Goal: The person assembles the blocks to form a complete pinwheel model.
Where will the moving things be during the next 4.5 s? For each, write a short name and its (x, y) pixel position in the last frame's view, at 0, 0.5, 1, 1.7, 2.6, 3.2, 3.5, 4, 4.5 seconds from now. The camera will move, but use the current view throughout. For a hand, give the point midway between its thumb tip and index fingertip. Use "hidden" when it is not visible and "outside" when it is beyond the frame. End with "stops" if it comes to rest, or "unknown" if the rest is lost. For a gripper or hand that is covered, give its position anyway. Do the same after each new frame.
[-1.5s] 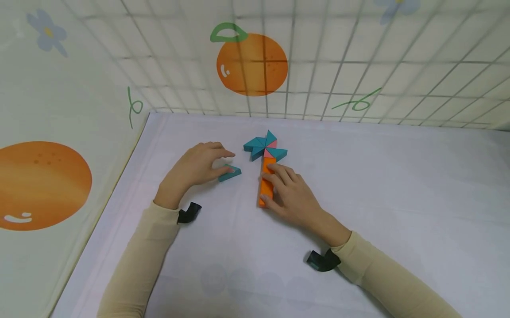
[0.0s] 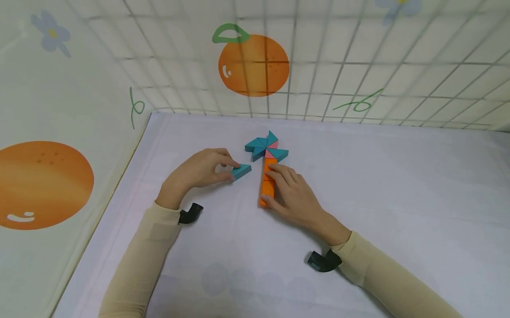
teal triangular block: (241, 170) (252, 168) (254, 168) (258, 164) stops
left hand: (235, 174) (248, 174) (249, 173) (254, 173) (256, 170) stops

